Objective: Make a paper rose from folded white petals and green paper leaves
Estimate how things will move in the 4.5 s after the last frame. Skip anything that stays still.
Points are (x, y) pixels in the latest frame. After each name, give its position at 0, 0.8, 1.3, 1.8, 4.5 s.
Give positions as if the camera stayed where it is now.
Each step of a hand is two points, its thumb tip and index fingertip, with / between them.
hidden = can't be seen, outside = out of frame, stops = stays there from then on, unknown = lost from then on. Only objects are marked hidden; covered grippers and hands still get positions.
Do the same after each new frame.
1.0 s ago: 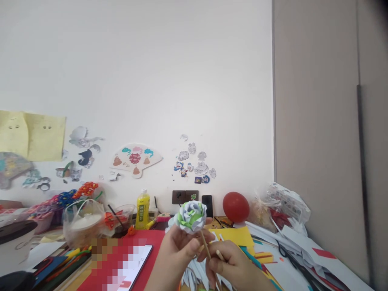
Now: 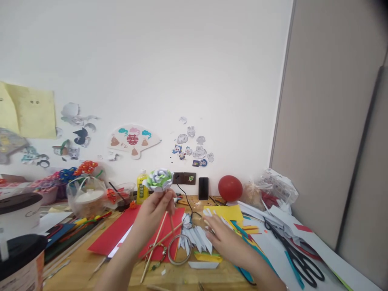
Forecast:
green and white paper rose on a stick: (159, 180) (201, 201) (209, 189) (208, 199) (220, 212)
blue and white paper rose on a stick: hidden hidden (187, 220) (189, 192) (202, 192)
bare wooden stick: (205, 224) (210, 258) stops
left hand: (175, 191)/(176, 199) (195, 215)/(199, 206) (173, 230)/(171, 225) (192, 205)/(193, 210) unknown
right hand: (207, 234)/(200, 219) (197, 217)/(192, 221) (205, 209)/(202, 213) (200, 211)/(196, 213) (202, 202)/(201, 199)

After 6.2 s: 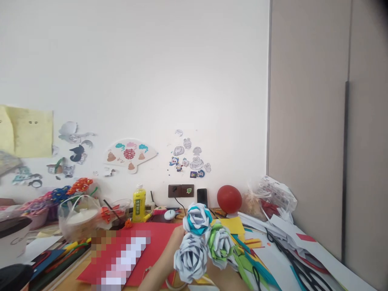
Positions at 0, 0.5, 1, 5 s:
green and white paper rose on a stick: hidden hidden (193, 223) (183, 217)
blue and white paper rose on a stick: hidden hidden (178, 198) (164, 217)
white paper rose on a stick: hidden hidden (163, 228) (176, 213)

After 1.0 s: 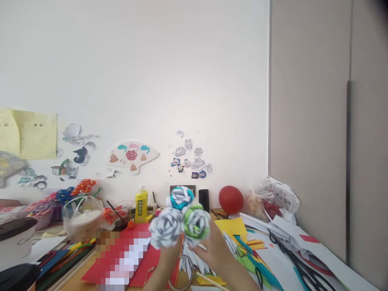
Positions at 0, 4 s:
green and white paper rose on a stick: (196, 223) (186, 218)
blue and white paper rose on a stick: (181, 199) (167, 218)
white paper rose on a stick: (166, 228) (178, 213)
left hand: (179, 221)/(179, 217) (173, 240)/(170, 236)

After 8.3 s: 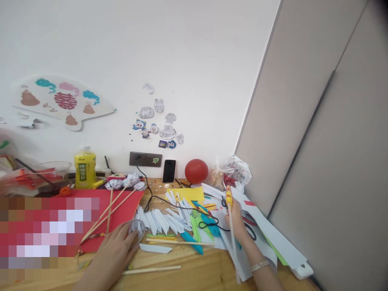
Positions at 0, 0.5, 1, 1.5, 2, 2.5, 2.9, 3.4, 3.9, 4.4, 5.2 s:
yellow hot glue gun: (226, 206) (215, 207) (206, 210) (216, 210) stops
stack of folded white and yellow paper petals: hidden hidden hidden hidden hidden (140, 232) (134, 234) (138, 248) (129, 230) (137, 236) (137, 238)
left hand: (133, 242)/(137, 234) (132, 241)/(139, 233) (116, 242)/(130, 236) (127, 239)/(139, 231) (143, 252)/(149, 252) (138, 235)/(142, 243) (138, 232)/(132, 245) (145, 233)/(141, 238) (136, 230)/(133, 230) (144, 230)/(146, 239) (143, 231)/(135, 247)

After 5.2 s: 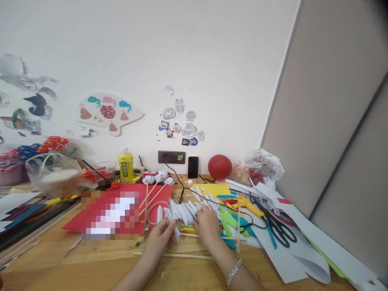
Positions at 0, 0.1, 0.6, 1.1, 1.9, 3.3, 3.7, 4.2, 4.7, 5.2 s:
stack of folded white and yellow paper petals: (173, 225) (174, 225) (175, 224) (174, 222) (176, 225) (180, 223) (179, 227) (183, 239) (184, 229) (184, 226)
left hand: (178, 219)/(173, 233) (178, 219)/(172, 233) (180, 220)/(176, 229) (179, 220)/(175, 228) (179, 219)/(175, 229) (186, 227)/(181, 234) (184, 224)/(180, 232) (190, 232)/(189, 240) (189, 232)/(187, 244) (187, 228)/(186, 240)
right hand: (194, 220)/(196, 217) (195, 218)/(197, 217) (193, 217)/(189, 212) (186, 228)/(176, 223) (187, 227)/(179, 224) (187, 227)/(180, 221) (184, 229)/(174, 227) (186, 230)/(182, 212) (188, 226)/(185, 214) (185, 227)/(183, 217)

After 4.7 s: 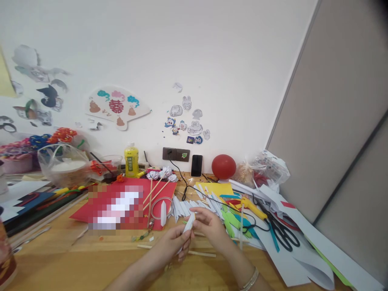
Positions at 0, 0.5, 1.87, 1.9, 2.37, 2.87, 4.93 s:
green and white paper rose on a stick: (172, 178) (172, 178) (172, 178) (172, 178) (172, 178) (167, 158) (166, 169)
blue and white paper rose on a stick: (153, 175) (153, 175) (153, 175) (153, 175) (153, 175) (151, 152) (143, 164)
white paper rose on a stick: (166, 172) (166, 172) (166, 172) (166, 172) (166, 172) (154, 157) hidden
stack of folded white and yellow paper petals: (189, 226) (188, 222) (166, 206) (161, 205) (153, 190) (140, 185) (141, 200)
left hand: (193, 229)/(190, 240) (191, 225)/(189, 237) (170, 203)/(165, 216) (168, 202)/(162, 214) (155, 193)/(152, 191) (146, 188)/(143, 194) (140, 193)/(143, 195)
right hand: (192, 223)/(189, 211) (189, 223)/(186, 214) (207, 210)/(203, 213) (208, 209)/(204, 212) (207, 210)/(204, 213) (206, 209)/(202, 213) (204, 211)/(200, 215)

